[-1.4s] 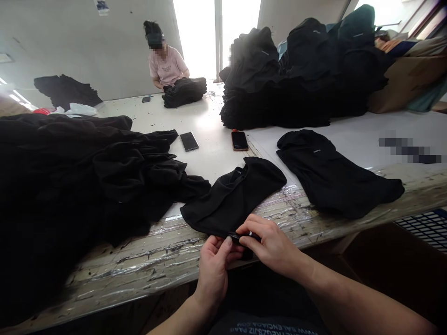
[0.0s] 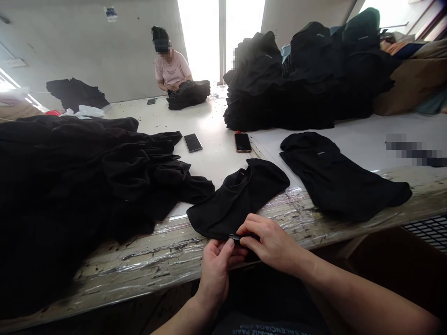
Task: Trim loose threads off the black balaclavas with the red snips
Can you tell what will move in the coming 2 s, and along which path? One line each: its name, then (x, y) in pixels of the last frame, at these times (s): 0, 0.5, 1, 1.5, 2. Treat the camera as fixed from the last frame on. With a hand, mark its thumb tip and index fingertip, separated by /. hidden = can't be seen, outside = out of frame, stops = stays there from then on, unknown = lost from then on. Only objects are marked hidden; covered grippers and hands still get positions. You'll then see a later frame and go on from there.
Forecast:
small thread snips: (242, 238) (237, 238) (237, 238) (237, 237) (233, 237)
right hand: (244, 236)/(239, 239) (240, 239)/(234, 241) (240, 240)/(234, 240) (239, 236)/(236, 240) (235, 238)/(231, 241)

